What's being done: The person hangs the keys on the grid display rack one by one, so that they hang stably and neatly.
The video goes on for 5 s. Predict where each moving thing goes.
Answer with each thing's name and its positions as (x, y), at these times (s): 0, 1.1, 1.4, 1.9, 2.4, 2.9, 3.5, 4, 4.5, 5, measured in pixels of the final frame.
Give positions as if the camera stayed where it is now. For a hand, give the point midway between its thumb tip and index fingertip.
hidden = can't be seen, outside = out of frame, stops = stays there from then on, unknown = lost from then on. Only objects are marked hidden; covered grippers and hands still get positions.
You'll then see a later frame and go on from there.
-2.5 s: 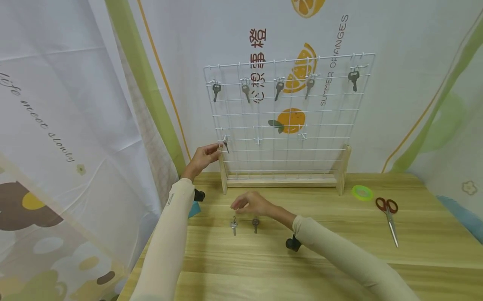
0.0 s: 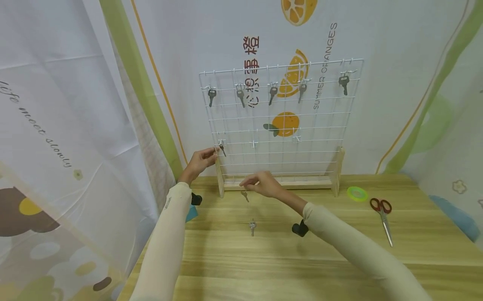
silver metal key: (245, 196) (250, 162) (252, 156) (255, 156) (255, 154) stops
right hand: (243, 188) (250, 152) (253, 146) (255, 147) (255, 144) (254, 143) (259, 152) (259, 165) (259, 180) (260, 200)

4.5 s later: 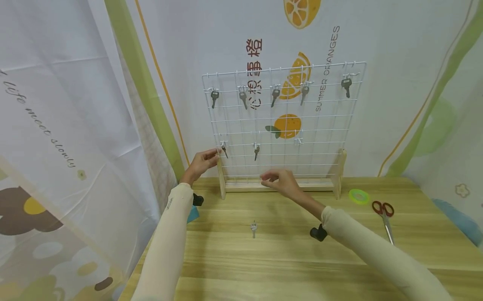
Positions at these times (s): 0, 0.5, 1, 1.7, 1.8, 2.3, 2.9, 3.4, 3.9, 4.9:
silver metal key: (254, 229) (254, 229) (254, 229) (254, 230) (254, 230) (253, 229) (255, 228) (262, 219) (275, 199) (302, 158)
right hand: (261, 182) (262, 201) (259, 217) (256, 227) (256, 227) (252, 226) (255, 223) (262, 212) (276, 194) (305, 150)

